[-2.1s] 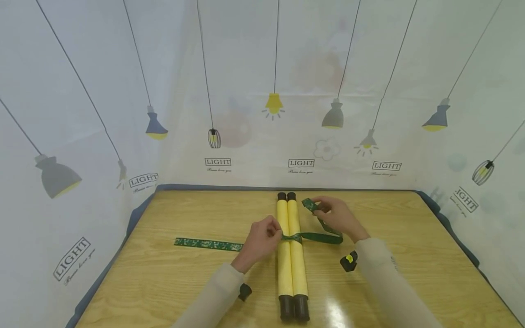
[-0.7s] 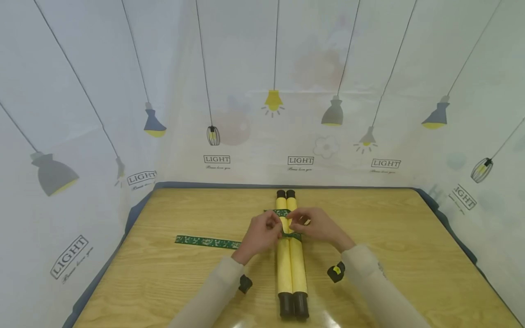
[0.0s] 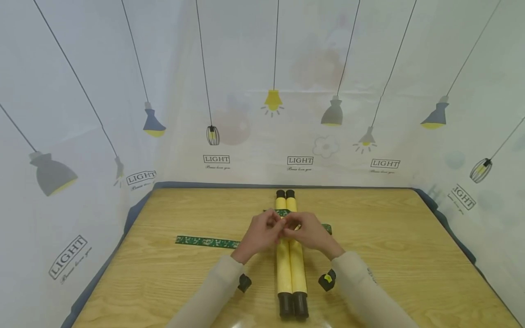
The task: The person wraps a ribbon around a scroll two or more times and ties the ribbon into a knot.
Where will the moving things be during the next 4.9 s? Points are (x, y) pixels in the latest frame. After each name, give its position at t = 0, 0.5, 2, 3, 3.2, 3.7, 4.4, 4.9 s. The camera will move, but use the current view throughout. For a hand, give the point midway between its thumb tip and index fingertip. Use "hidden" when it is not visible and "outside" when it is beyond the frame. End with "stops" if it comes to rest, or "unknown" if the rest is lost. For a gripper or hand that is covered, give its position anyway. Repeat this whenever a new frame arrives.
left hand: (284, 220) (281, 212) (272, 211) (264, 243) (274, 250) (303, 257) (287, 237) (287, 222)

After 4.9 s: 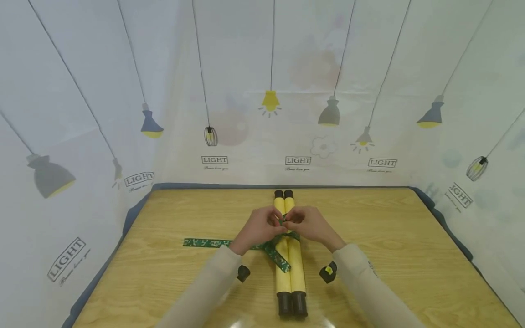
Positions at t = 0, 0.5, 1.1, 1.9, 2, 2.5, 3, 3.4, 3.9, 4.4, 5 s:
left hand: (285, 222) (286, 223) (281, 220) (279, 220) (279, 220) (277, 219) (274, 217) (272, 217) (271, 218) (275, 217) (289, 229)
right hand: (284, 221) (285, 220) (280, 250) (299, 248) (303, 248) (341, 252) (362, 264) (372, 271) (378, 273) (354, 253) (312, 228)

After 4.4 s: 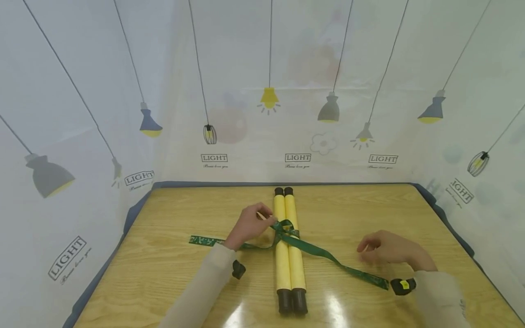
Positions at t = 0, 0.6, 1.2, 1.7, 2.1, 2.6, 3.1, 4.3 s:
left hand: (275, 215) (289, 227) (287, 234) (288, 233) (288, 226) (287, 223) (287, 220) (281, 228)
right hand: (354, 250) (312, 225) (286, 220) (288, 223) (290, 221) (291, 221) stops

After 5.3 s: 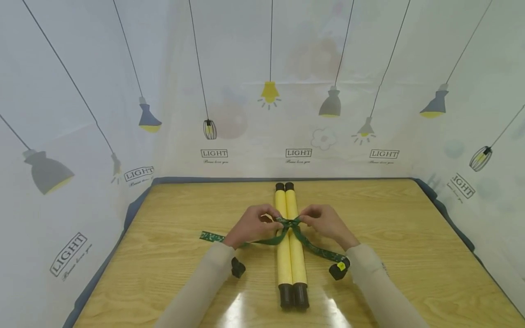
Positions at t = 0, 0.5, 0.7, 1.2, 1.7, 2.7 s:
left hand: (281, 220) (277, 211) (273, 211) (266, 217) (265, 220) unknown
right hand: (299, 215) (305, 213) (310, 213) (319, 217) (322, 220) unknown

